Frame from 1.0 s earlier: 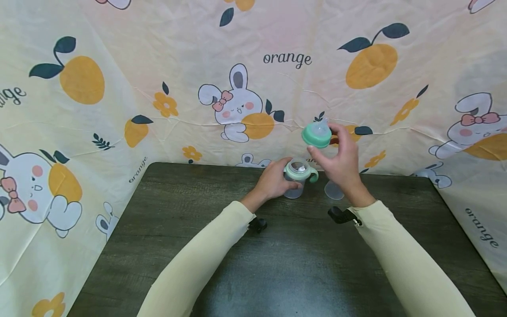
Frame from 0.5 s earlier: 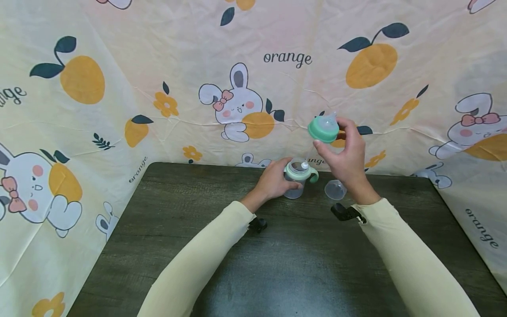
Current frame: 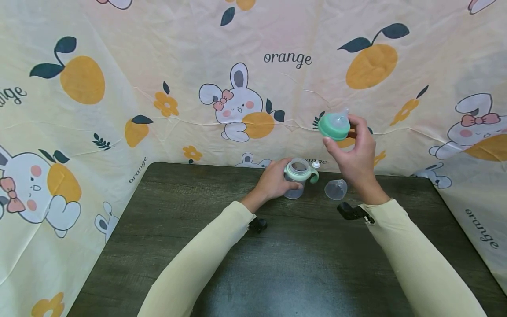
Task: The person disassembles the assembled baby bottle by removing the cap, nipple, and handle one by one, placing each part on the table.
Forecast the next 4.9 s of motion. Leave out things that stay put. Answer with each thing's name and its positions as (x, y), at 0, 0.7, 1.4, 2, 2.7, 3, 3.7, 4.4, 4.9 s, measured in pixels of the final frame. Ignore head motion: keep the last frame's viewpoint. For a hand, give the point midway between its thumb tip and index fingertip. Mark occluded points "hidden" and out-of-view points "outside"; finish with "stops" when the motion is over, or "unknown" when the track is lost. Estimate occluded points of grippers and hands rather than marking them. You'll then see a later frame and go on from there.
green bottle collar with nipple and straw: (334, 126) (350, 137) (370, 147) (376, 156) (378, 160) (377, 163) (366, 182) (362, 198) (360, 200)
right hand: (333, 128) (349, 139) (369, 149) (376, 156) (379, 161) (377, 165) (368, 185) (362, 199) (360, 202)

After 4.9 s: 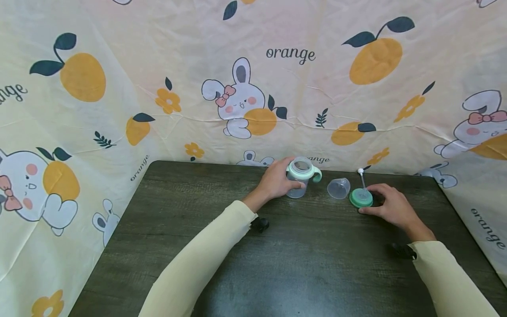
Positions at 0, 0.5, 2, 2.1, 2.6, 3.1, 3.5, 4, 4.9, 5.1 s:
mint green bottle handle ring: (302, 168) (302, 168) (301, 167) (302, 167) (301, 165) (301, 163) (304, 156) (320, 145) (325, 161) (323, 164)
right hand: (362, 200) (359, 188) (316, 171) (316, 172) (317, 169) (317, 167) (319, 163) (331, 157) (335, 177) (333, 180)

